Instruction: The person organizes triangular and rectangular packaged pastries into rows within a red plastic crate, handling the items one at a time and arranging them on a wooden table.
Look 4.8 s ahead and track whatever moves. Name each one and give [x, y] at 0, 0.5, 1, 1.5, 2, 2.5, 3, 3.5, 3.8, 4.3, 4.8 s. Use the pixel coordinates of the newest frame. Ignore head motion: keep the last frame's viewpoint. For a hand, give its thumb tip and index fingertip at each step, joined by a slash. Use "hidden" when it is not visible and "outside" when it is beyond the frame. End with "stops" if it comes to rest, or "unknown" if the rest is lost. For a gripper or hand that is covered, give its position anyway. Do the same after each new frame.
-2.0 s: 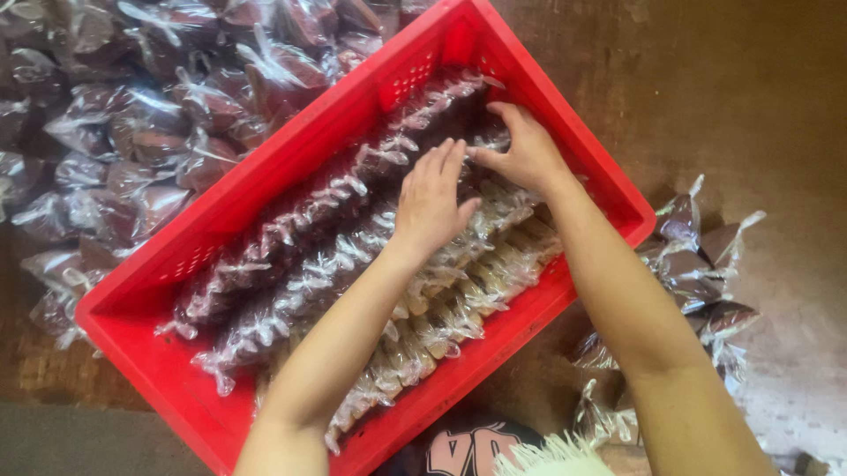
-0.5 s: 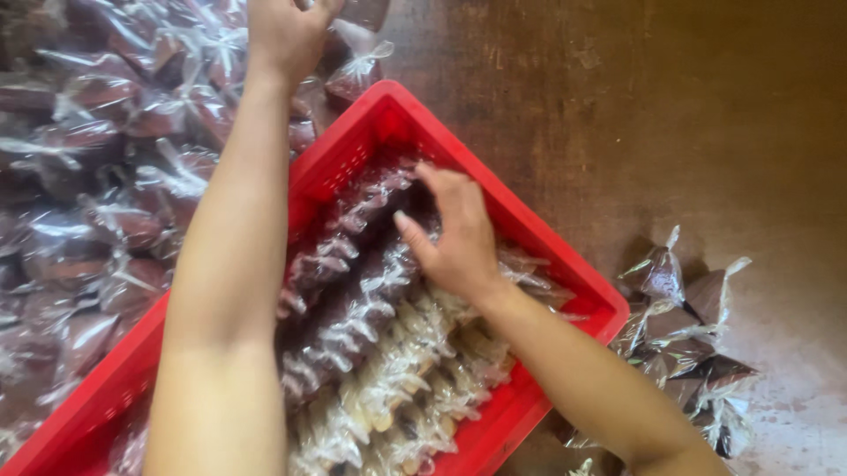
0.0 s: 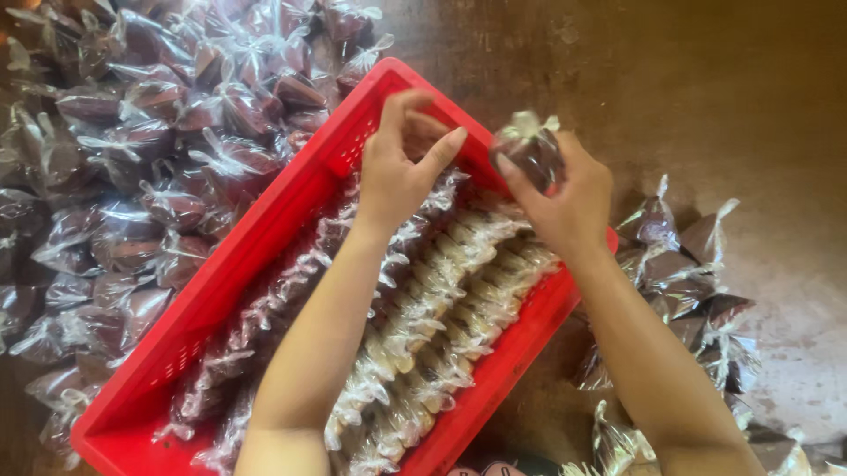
wrapped dark chocolate pastry: [529, 152] [518, 168] [465, 192] [458, 190] [458, 190] hidden hidden hidden hidden hidden hidden
left hand: [471, 151]/[445, 122] [460, 202]/[463, 176] [452, 204]/[451, 173] [434, 162]/[415, 133] [369, 276]/[344, 235] [221, 475]/[184, 447] outside outside outside outside outside
right hand: [500, 161]/[526, 139] [512, 177]/[536, 152] [476, 188]/[461, 167] [470, 173]/[467, 158] [490, 312]/[488, 294] [368, 429]/[374, 411] [375, 377]/[384, 355] [343, 361]/[353, 358] [332, 385]/[340, 384] [325, 401]/[334, 401] [320, 450]/[325, 441]

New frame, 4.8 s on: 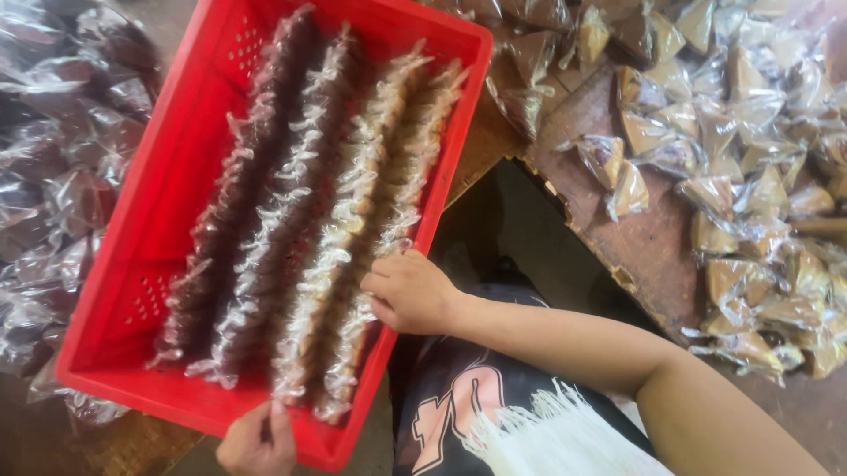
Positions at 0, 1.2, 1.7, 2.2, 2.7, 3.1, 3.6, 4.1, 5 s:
wrapped golden triangular pastry: [600, 159] [576, 163] [592, 169] [548, 202] [467, 133] [466, 142] [457, 129] [473, 119] [473, 119]
wrapped golden triangular pastry: [627, 192] [628, 187] [661, 198] [578, 186] [477, 112] [491, 101] stops
wrapped golden triangular pastry: [590, 37] [590, 37] [590, 37] [590, 37] [590, 37] [590, 37] [590, 37] [590, 37] [601, 99]
wrapped marbled triangular pastry: [635, 90] [635, 90] [635, 90] [635, 90] [635, 90] [635, 90] [646, 100] [644, 133] [633, 124]
wrapped golden triangular pastry: hidden [676, 131] [676, 131] [676, 131] [676, 131] [676, 131] [676, 131] [664, 170] [619, 192]
left hand: [276, 399]/[272, 400] [565, 157]/[592, 140] [588, 186]/[605, 137] [506, 181]/[525, 113] [443, 157]/[458, 97] [447, 149]/[473, 104] [446, 141]/[469, 103] [552, 142]/[559, 98] [577, 114]/[582, 94]
right hand: [372, 300]/[372, 292] [636, 196]/[638, 175] [680, 201]/[656, 184] [595, 190]/[566, 169] [494, 131]/[490, 76] [617, 196]/[621, 183] [629, 117]/[649, 98] [662, 149]/[678, 140] [674, 117]/[700, 80]

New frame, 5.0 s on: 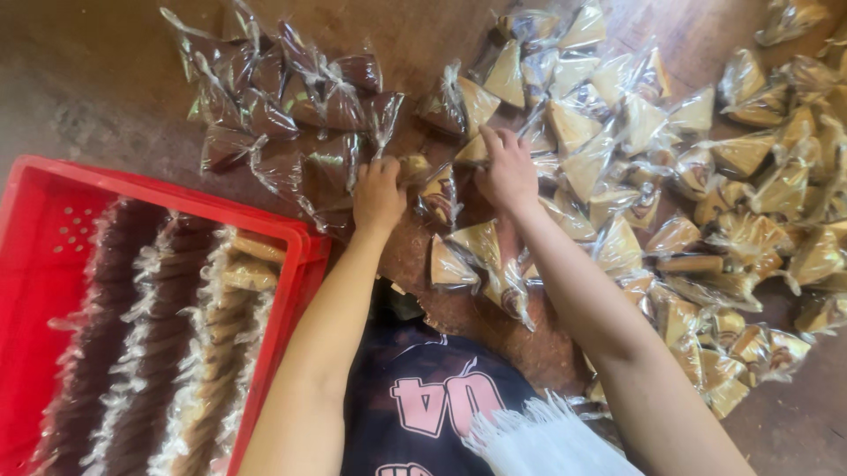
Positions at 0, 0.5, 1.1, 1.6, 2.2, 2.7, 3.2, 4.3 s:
wrapped golden triangular pastry: [410, 169] [433, 204] [399, 288] [247, 394] [227, 280] [228, 301] stops
wrapped golden triangular pastry: [476, 148] [564, 207] [433, 281] [279, 385] [244, 348] [220, 322] stops
wrapped golden triangular pastry: [479, 243] [479, 243] [479, 243] [479, 243] [479, 243] [479, 243] [479, 243] [454, 245]
wrapped marbled triangular pastry: [508, 291] [508, 291] [508, 291] [508, 291] [508, 291] [508, 291] [508, 291] [428, 298]
left hand: [402, 185]/[396, 167] [412, 213]/[416, 199] [393, 286]/[395, 262] [261, 398]/[243, 366] [244, 284]/[233, 247] [257, 324]/[253, 272] [205, 312]/[231, 254] [423, 308]/[423, 289]
right hand: [482, 166]/[487, 126] [613, 217]/[585, 174] [429, 269]/[425, 242] [276, 384]/[273, 346] [262, 337]/[239, 308] [347, 255]/[343, 234] [527, 249]/[531, 232] [462, 267]/[469, 253]

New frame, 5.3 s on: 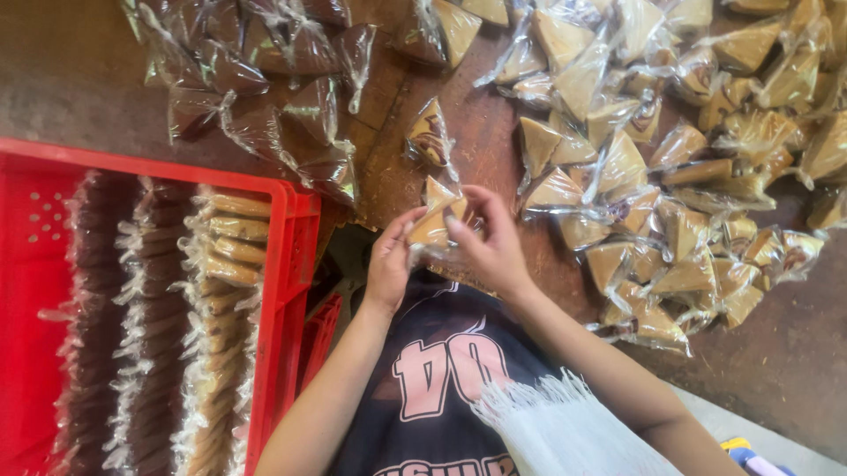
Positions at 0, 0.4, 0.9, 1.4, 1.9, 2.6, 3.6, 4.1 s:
wrapped golden triangular pastry: [439, 222] [443, 260] [471, 290] [458, 258] [431, 276] [253, 334] [209, 290] [209, 290]
wrapped marbled triangular pastry: [426, 238] [431, 275] [462, 299] [454, 270] [436, 289] [283, 341] [207, 313] [207, 313]
wrapped golden triangular pastry: [552, 193] [552, 193] [552, 193] [547, 193] [449, 253] [274, 299] [204, 335] [204, 335]
left hand: [411, 229]/[424, 212] [421, 254]/[435, 237] [459, 316]/[453, 266] [453, 278]/[447, 225] [427, 263]/[426, 229] [214, 355]/[231, 311] [232, 322]/[225, 259] [234, 332]/[225, 258]
right hand: [454, 225]/[463, 191] [440, 260]/[440, 227] [559, 201]/[556, 176] [569, 196]/[562, 173] [454, 260]/[432, 226] [293, 317]/[274, 274] [259, 250]/[260, 215] [413, 285]/[417, 269]

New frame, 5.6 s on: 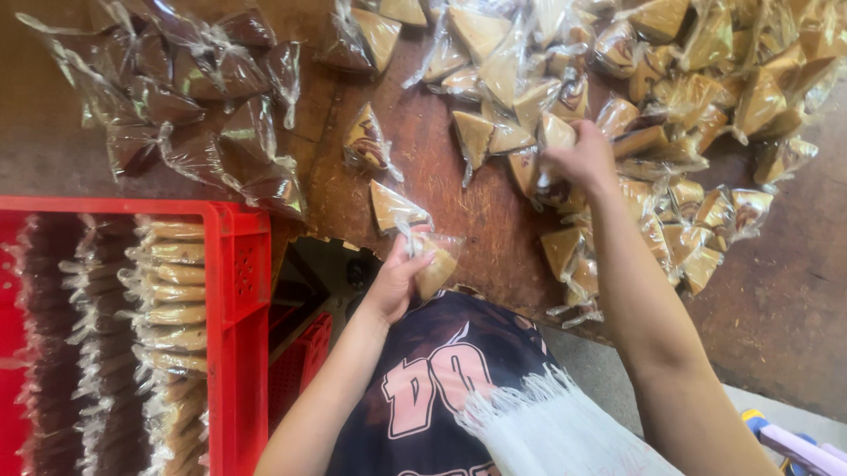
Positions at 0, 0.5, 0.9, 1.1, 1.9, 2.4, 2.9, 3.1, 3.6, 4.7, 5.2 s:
wrapped golden triangular pastry: [434, 262] [420, 282] [432, 297] [420, 295] [358, 293] [218, 469] [211, 448] [201, 440] [203, 421] hidden [180, 417]
wrapped golden triangular pastry: [556, 138] [423, 262] [438, 280] [431, 277] [354, 276] [203, 457] [221, 450] [226, 447] hidden hidden hidden
wrapped golden triangular pastry: [472, 136] [472, 136] [457, 134] [457, 146] [318, 277] [170, 457] [204, 475] outside hidden hidden hidden
wrapped marbled triangular pastry: hidden hidden hidden hidden hidden hidden hidden hidden hidden outside [406, 11]
left hand: [429, 252]/[429, 231] [403, 237]/[412, 217] [433, 295]/[423, 254] [416, 270]/[412, 240] [328, 318]/[285, 274] outside [192, 473]/[185, 453] outside/[176, 461] [216, 459]/[168, 441] [187, 402]/[136, 418] [182, 412]/[144, 428]
right hand: [543, 153]/[572, 121] [449, 300]/[423, 265] [456, 157]/[475, 119] [460, 171]/[467, 134] [367, 307]/[354, 236] outside/[175, 447] outside/[165, 445] [199, 470]/[193, 432] [222, 473]/[208, 464] [417, 61]/[415, 18] [402, 30]/[420, 10]

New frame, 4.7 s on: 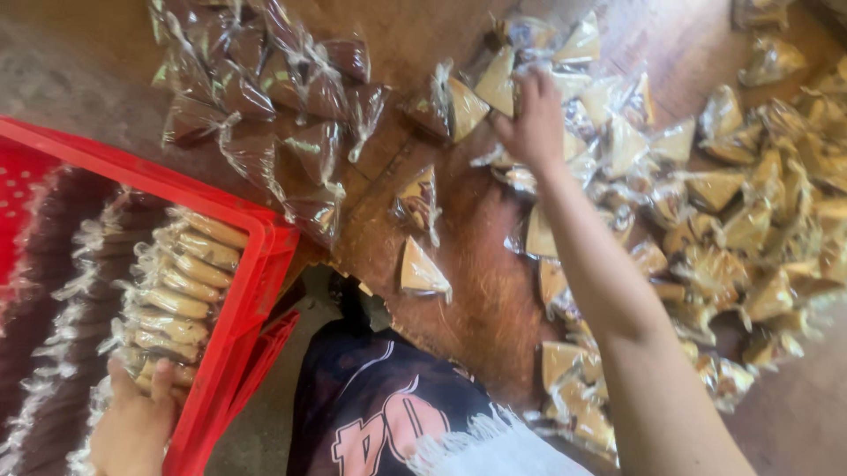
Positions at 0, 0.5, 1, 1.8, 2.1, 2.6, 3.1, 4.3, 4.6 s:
wrapped marbled triangular pastry: [527, 36] [505, 69] [530, 136] [508, 227] [537, 246] [563, 294] [467, 296] outside outside
wrapped golden triangular pastry: [496, 82] [496, 82] [496, 82] [454, 152] [514, 223] [558, 280] [449, 296] outside outside
wrapped marbled triangular pastry: [513, 175] [513, 175] [513, 175] [513, 175] [510, 188] [504, 209] [409, 265] outside outside
left hand: [161, 364]/[104, 362] [151, 371]/[106, 374] [68, 332]/[11, 314] [457, 163]/[447, 147] [512, 227]/[518, 187] [498, 224]/[484, 197] [396, 291]/[382, 259] outside outside
right hand: [500, 117]/[514, 79] [494, 82]/[517, 70] [537, 135]/[557, 121] [524, 219]/[510, 206] [569, 234]/[529, 208] [590, 281]/[558, 258] [500, 292]/[480, 294] outside outside

